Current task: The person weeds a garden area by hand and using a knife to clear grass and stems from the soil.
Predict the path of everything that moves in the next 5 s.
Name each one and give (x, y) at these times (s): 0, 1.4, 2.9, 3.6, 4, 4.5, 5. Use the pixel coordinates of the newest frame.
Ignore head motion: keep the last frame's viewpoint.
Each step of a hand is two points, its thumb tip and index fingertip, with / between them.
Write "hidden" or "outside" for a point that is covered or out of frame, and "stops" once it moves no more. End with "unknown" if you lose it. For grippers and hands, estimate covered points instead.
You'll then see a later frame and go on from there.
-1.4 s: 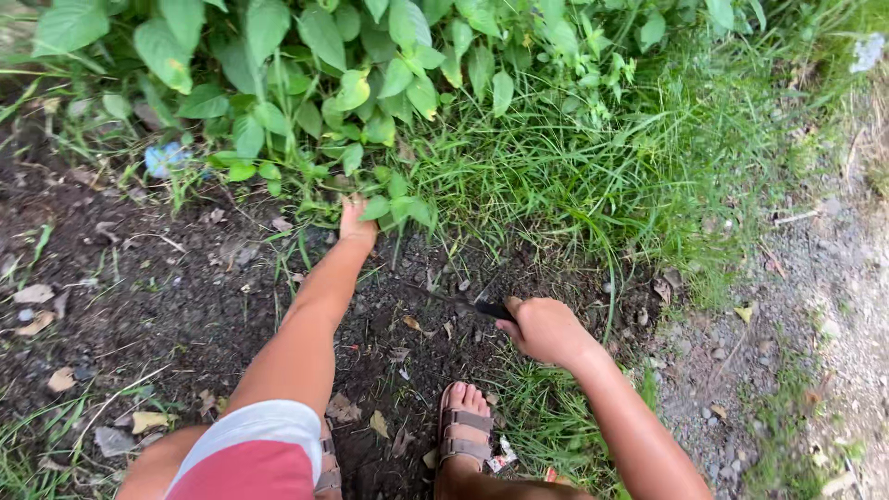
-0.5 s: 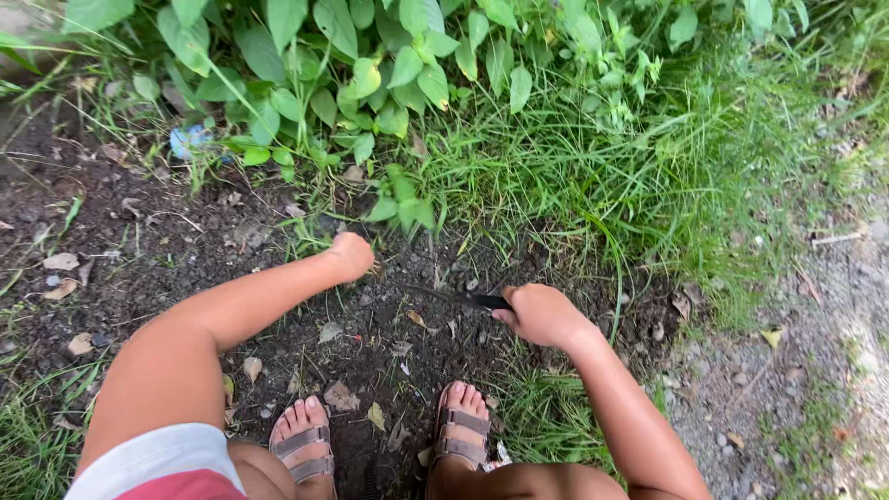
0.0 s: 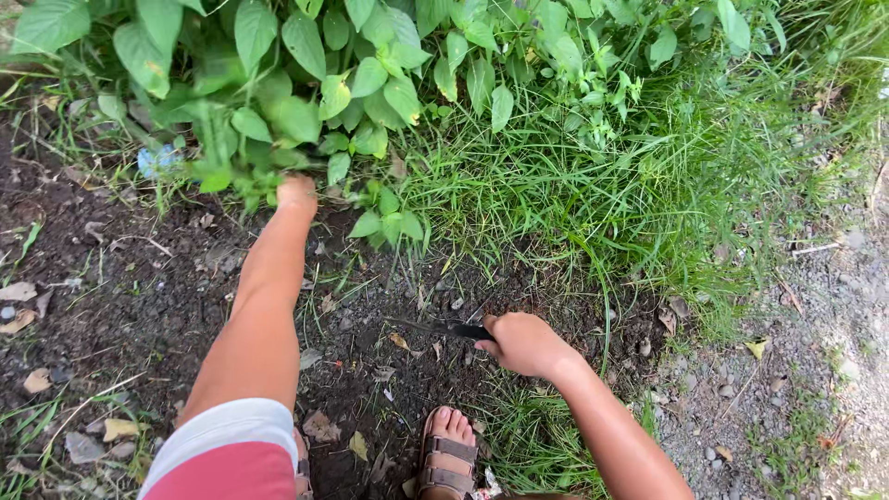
large knife with black handle: (447, 328) (444, 325) (222, 246) (234, 324) (235, 315) (254, 254) (141, 303)
bunch of leafy weeds with roots: (257, 174) (180, 252) (231, 364) (225, 358) (186, 345) (31, 324) (194, 390)
left hand: (308, 193)/(304, 182) (185, 282)/(184, 272) (229, 338)/(229, 332) (227, 339)/(227, 337) (190, 320)/(196, 327) outside/(33, 303) (164, 366)/(186, 360)
right hand: (479, 343)/(497, 337) (476, 333)/(493, 325) (258, 329)/(271, 326) (270, 358)/(287, 355) (278, 354)/(293, 354) (294, 314)/(303, 326) (211, 369)/(219, 357)

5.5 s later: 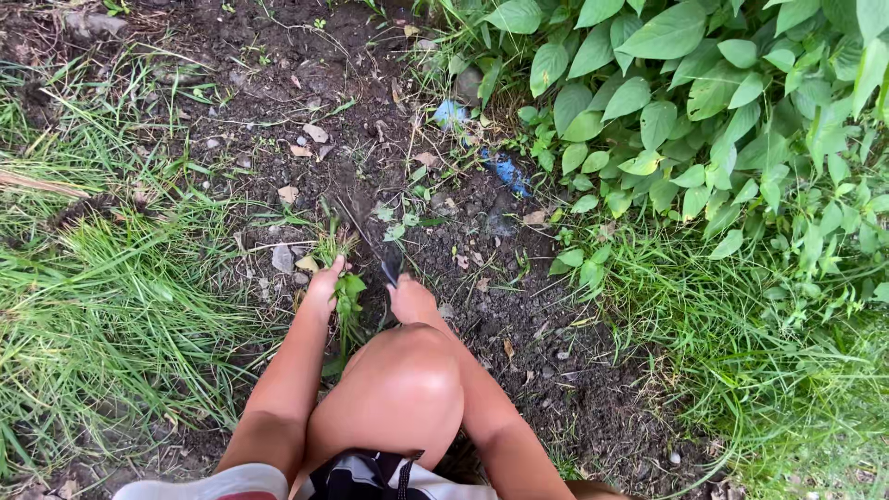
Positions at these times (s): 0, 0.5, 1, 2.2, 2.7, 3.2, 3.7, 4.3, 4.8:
large knife with black handle: (375, 250) (362, 241) (431, 203) (495, 247) (469, 229) (384, 243) (419, 248) (591, 328) (660, 315)
bunch of leafy weeds with roots: (342, 275) (325, 272) (269, 170) hidden hidden hidden hidden hidden hidden
thin weed stem with small leaves: hidden hidden (391, 182) (432, 154) (368, 203) (285, 207) hidden hidden hidden
left hand: (342, 250)/(353, 262) (341, 244)/(335, 261) (266, 156)/(267, 162) (421, 129)/(410, 137) (326, 204)/(318, 212) (231, 211)/(230, 218) (120, 233)/(49, 213) (452, 246)/(463, 217) (512, 281)/(515, 269)
right hand: (390, 275)/(404, 278) (389, 276)/(404, 281) (446, 256)/(444, 270) (485, 298)/(479, 311) (467, 274)/(465, 290) (392, 280)/(402, 287) (442, 283)/(459, 283) (610, 359)/(625, 365) (687, 350)/(695, 359)

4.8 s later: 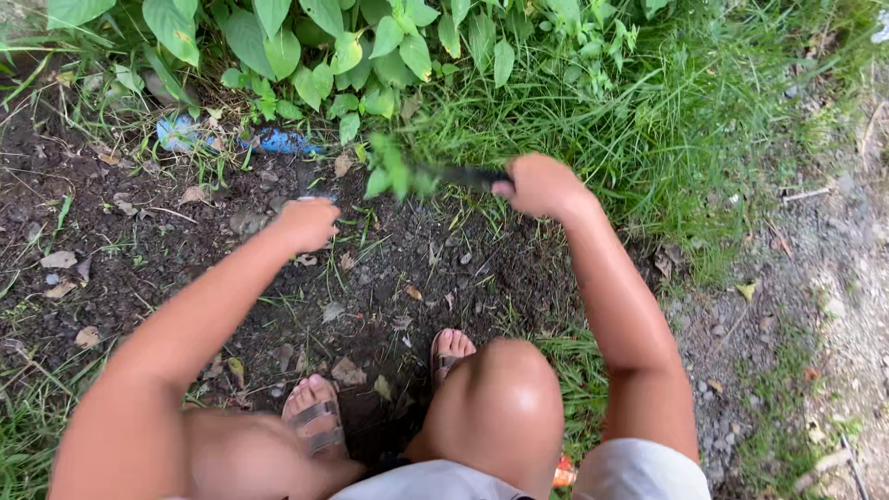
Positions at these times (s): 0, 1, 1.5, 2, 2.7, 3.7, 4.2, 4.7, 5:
large knife with black handle: (458, 175) (425, 240) (368, 251) (370, 234) (384, 235) (407, 229) (468, 96) (514, 247) (512, 249)
left hand: (335, 232)/(332, 216) (328, 232)/(313, 227) (259, 216)/(267, 227) (305, 240)/(297, 243) (190, 192)/(179, 195) (300, 209)/(295, 216) (130, 320)/(113, 317) (422, 245)/(425, 242) (468, 191)/(475, 172)
right hand: (497, 190)/(512, 191) (462, 254)/(476, 250) (402, 254)/(415, 268) (412, 236)/(413, 256) (428, 240)/(437, 255) (442, 238)/(460, 240) (473, 128)/(492, 135) (532, 255)/(544, 251) (517, 266)/(526, 262)

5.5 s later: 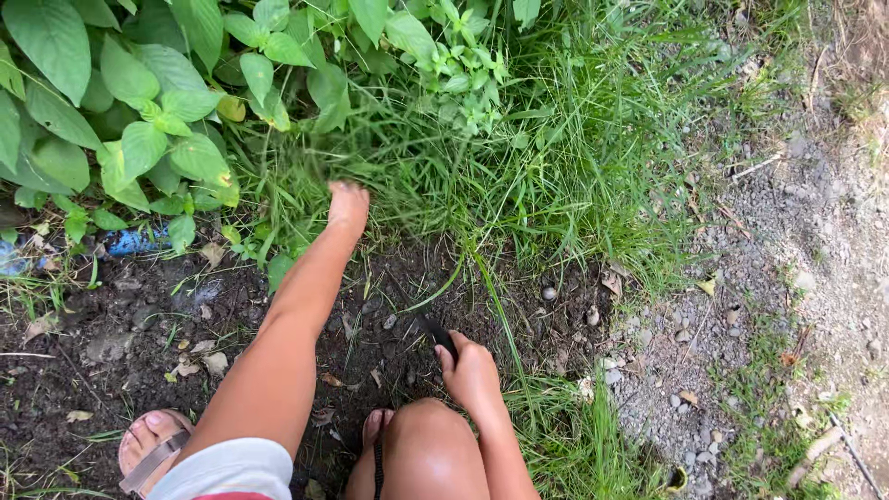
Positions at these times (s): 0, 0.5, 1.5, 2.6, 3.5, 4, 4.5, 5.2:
large knife with black handle: (424, 319) (434, 313) (398, 223) (420, 256) (390, 294) (409, 254) (243, 286) (366, 301)
tuft of long grass: (333, 181) (311, 206) (311, 231) (321, 268) (312, 259) (282, 161) outside hidden
left hand: (355, 214)/(361, 189) (351, 217)/(347, 209) (336, 260)/(340, 257) (346, 292)/(335, 281) (349, 279)/(338, 282) (302, 129)/(285, 133) outside (184, 304)/(161, 289)
right hand: (440, 349)/(449, 334) (447, 340)/(456, 328) (408, 253)/(407, 265) (398, 316)/(405, 309) (392, 320)/(405, 326) (418, 313)/(421, 326) (304, 319)/(329, 318) (382, 315)/(390, 299)

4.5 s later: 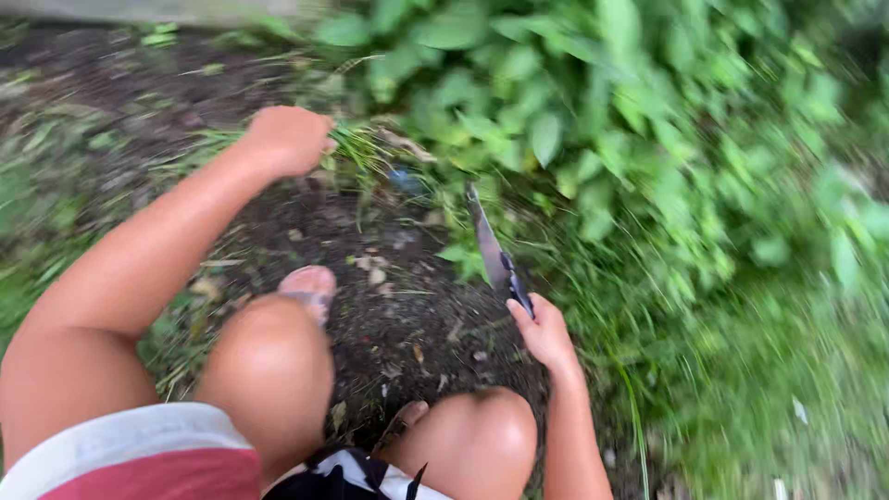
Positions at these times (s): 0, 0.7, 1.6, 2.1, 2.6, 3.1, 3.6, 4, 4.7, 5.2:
large knife with black handle: (496, 254) (533, 332) (547, 341) (541, 333) (551, 312) (511, 282) (475, 298) (466, 299) (454, 316) (460, 299)
clump of grass and broad leaves: (465, 253) (465, 253) (441, 239) (443, 244) (454, 274) (424, 269) (414, 264) (407, 260) (388, 230) (390, 227)
left hand: (328, 150)/(318, 139) (436, 235)/(429, 217) (486, 250)/(485, 241) (487, 255)/(484, 256) (472, 282)/(473, 281) (454, 280)/(447, 278) (438, 269)/(432, 271) (424, 270)/(424, 270) (412, 240)/(413, 230) (412, 240)/(416, 227)
right hand: (510, 304)/(520, 319) (539, 351)/(548, 346) (550, 369)/(556, 368) (541, 366)/(547, 363) (546, 355)/(549, 354) (502, 341)/(509, 335) (468, 338)/(477, 343) (462, 343)/(470, 347) (468, 359)/(479, 351) (476, 340)/(486, 341)

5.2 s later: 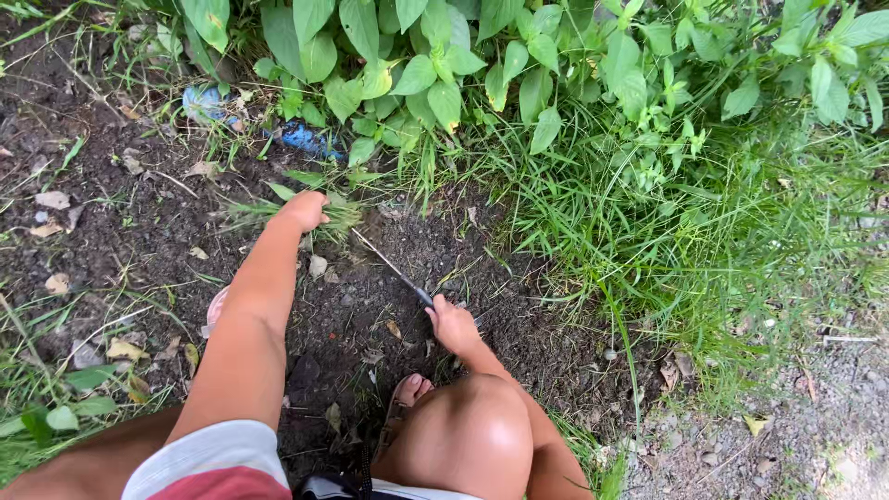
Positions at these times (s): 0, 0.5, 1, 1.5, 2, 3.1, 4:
large knife with black handle: (399, 274) (403, 265) (478, 246) (480, 254) (443, 288) (395, 263) (509, 310)
clump of grass and broad leaves: (299, 210) (299, 213) (378, 166) (371, 190) (345, 232) (184, 180) hidden
left hand: (327, 221)/(327, 203) (326, 222)/(318, 216) (375, 189)/(384, 188) (406, 201)/(402, 199) (369, 242)/(375, 235) (226, 211)/(223, 206) (139, 249)/(117, 221)
right hand: (428, 310)/(439, 307) (429, 303)/(440, 298) (474, 311)/(474, 311) (480, 321)/(478, 322) (452, 324)/(458, 325) (432, 287)/(456, 288) (515, 328)/(536, 326)

